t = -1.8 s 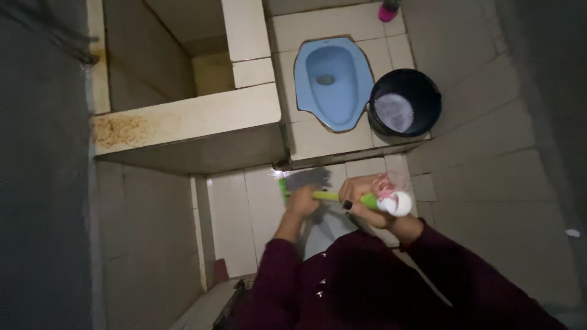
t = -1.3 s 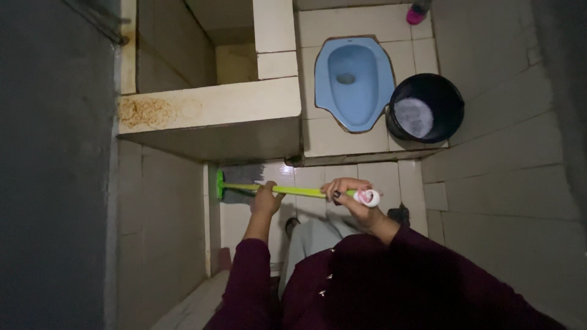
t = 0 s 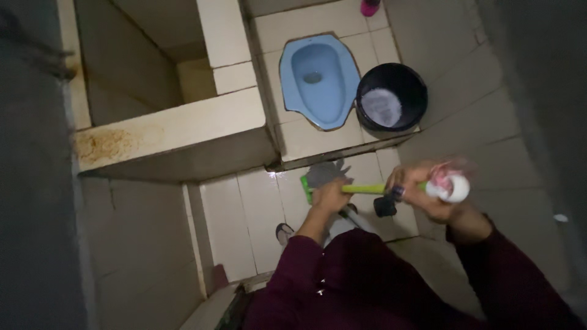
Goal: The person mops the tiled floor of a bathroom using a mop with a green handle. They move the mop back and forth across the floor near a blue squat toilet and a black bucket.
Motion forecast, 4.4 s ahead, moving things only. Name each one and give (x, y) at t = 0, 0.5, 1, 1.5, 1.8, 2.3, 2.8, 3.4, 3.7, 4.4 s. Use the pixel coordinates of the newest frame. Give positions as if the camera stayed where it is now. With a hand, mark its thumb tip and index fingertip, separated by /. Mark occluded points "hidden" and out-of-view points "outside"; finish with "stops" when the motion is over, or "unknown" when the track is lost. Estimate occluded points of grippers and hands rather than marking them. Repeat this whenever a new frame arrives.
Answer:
green-handled mop: (356, 189) (268, 209) (277, 202) (359, 178) (373, 160) (347, 191) (266, 202) (283, 194) (318, 184) (335, 195)
left hand: (353, 193)/(350, 182) (262, 208)/(260, 203) (273, 198)/(269, 201) (354, 184)/(354, 181) (388, 183)/(390, 179) (349, 198)/(349, 189) (266, 200)/(260, 203) (275, 197)/(275, 194) (309, 189)/(309, 186) (340, 199)/(336, 195)
right hand: (399, 191)/(416, 191) (309, 227)/(313, 228) (311, 200)/(313, 209) (392, 173)/(402, 188) (373, 190)/(374, 192) (365, 207)/(376, 211) (314, 214)/(315, 212) (316, 190)/(323, 199) (353, 176)/(357, 190) (363, 199)/(370, 211)

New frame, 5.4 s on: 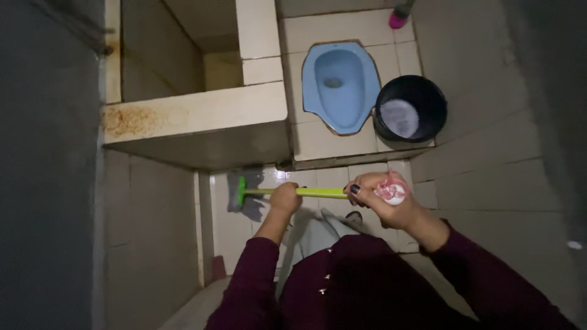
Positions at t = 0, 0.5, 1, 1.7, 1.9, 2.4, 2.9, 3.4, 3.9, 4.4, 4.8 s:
green-handled mop: (306, 192) (378, 187) (360, 176) (263, 201) (277, 199) (347, 179) (386, 155) (294, 186) (239, 208) (283, 200) (355, 181)
left hand: (297, 193)/(297, 192) (375, 192)/(373, 190) (361, 201)/(357, 192) (257, 202)/(257, 199) (274, 197)/(270, 197) (340, 185)/(340, 179) (398, 185)/(394, 175) (304, 188)/(299, 189) (247, 205)/(244, 205) (288, 202)/(287, 201) (358, 187)/(357, 184)
right hand: (356, 188)/(366, 205) (398, 193)/(418, 204) (340, 213)/(359, 214) (300, 212)/(309, 219) (316, 203)/(325, 217) (378, 173)/(394, 189) (362, 192)/(370, 191) (292, 199)/(306, 202) (264, 220)/(277, 228) (305, 199)/(310, 215) (372, 177)/(378, 192)

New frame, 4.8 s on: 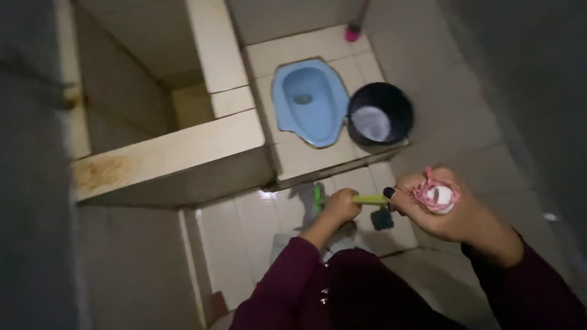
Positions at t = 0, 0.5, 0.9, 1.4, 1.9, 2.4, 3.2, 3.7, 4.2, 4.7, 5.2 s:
green-handled mop: (362, 199) (403, 179) (346, 198) (272, 219) (335, 198) (401, 161) (274, 213) (292, 210) (379, 186) (380, 167) (293, 212)
left hand: (361, 201)/(359, 199) (401, 197)/(400, 183) (343, 202)/(344, 197) (267, 216)/(262, 222) (330, 205)/(329, 204) (407, 196)/(407, 191) (271, 217)/(268, 215) (285, 215)/(283, 213) (378, 194)/(375, 192) (386, 197)/(379, 192) (291, 217)/(281, 219)
right hand: (392, 198)/(400, 213) (416, 192)/(432, 196) (379, 209)/(394, 216) (329, 213)/(335, 221) (374, 181)/(380, 197) (397, 202)/(419, 203) (310, 218)/(320, 223) (335, 198)/(335, 213) (400, 178)/(420, 189) (370, 200)/(381, 202) (328, 217)/(343, 222)

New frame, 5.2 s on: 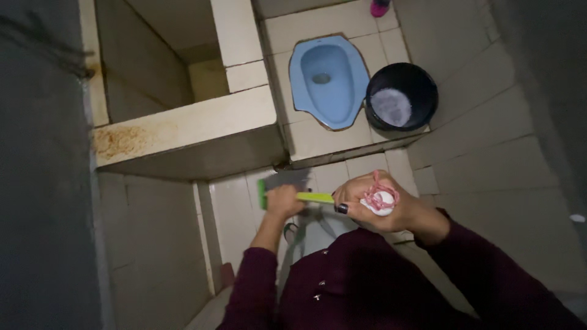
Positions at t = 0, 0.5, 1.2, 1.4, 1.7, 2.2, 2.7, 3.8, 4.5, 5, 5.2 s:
green-handled mop: (306, 196) (305, 193) (410, 160) (420, 161) (369, 185) (276, 208) (289, 205) (299, 208) (277, 205) (360, 178) (383, 167)
left hand: (303, 200)/(293, 200) (301, 193)/(295, 197) (425, 197)/(425, 188) (420, 197)/(421, 187) (363, 192)/(360, 187) (273, 207)/(270, 205) (289, 207)/(287, 205) (309, 213)/(310, 207) (279, 205)/(275, 207) (360, 186)/(359, 182) (390, 180)/(388, 175)
right hand: (343, 206)/(358, 213) (357, 192)/(366, 206) (412, 204)/(431, 207) (408, 205)/(436, 210) (390, 200)/(404, 199) (321, 211)/(328, 218) (330, 200)/(338, 216) (299, 234)/(320, 233) (317, 208)/(328, 221) (393, 173)/(402, 191) (390, 182)/(400, 183)

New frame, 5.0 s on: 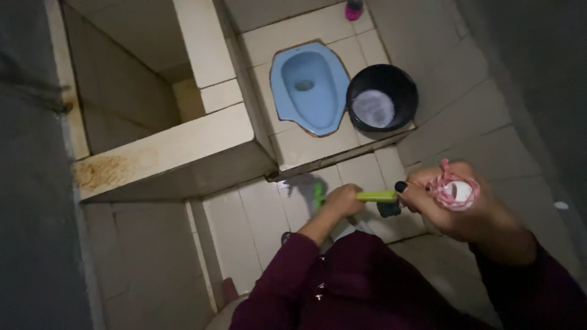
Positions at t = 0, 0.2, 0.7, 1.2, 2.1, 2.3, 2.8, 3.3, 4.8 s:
green-handled mop: (366, 196) (389, 183) (367, 183) (289, 210) (388, 189) (394, 169) (346, 202) (273, 216) (357, 181)
left hand: (364, 201)/(361, 197) (393, 193)/(391, 186) (364, 191)/(360, 185) (284, 213)/(278, 210) (388, 196)/(383, 193) (403, 198)/(398, 190) (341, 209)/(334, 205) (268, 215)/(265, 216) (352, 191)/(343, 188)
right hand: (407, 194)/(419, 212) (407, 206)/(417, 206) (394, 199)/(407, 188) (345, 205)/(350, 212) (418, 189)/(432, 198) (404, 210)/(414, 210) (370, 213)/(388, 217) (326, 210)/(343, 214) (386, 179)/(400, 183)

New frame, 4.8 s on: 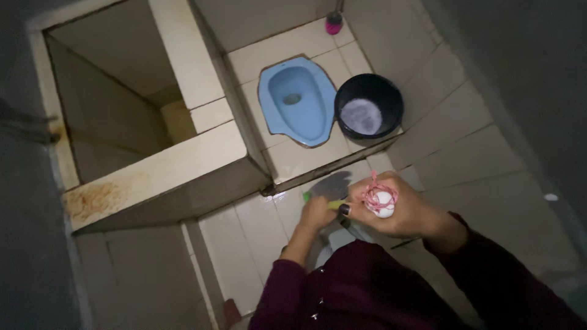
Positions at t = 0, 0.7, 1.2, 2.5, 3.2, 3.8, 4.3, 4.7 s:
green-handled mop: (335, 204) (277, 224) (320, 196) (254, 233) (336, 201) (383, 170) (301, 197) (249, 234)
left hand: (337, 210)/(328, 207) (277, 222)/(273, 225) (349, 206)/(348, 201) (252, 234)/(249, 232) (335, 206)/(330, 201) (366, 218)/(369, 217) (304, 217)/(295, 217) (251, 231)/(248, 230)
right hand: (348, 213)/(363, 215) (310, 217)/(314, 226) (337, 202)/(361, 208) (287, 231)/(301, 237) (355, 196)/(374, 203) (357, 226)/(352, 217) (288, 243)/(308, 240) (276, 236)/(284, 241)

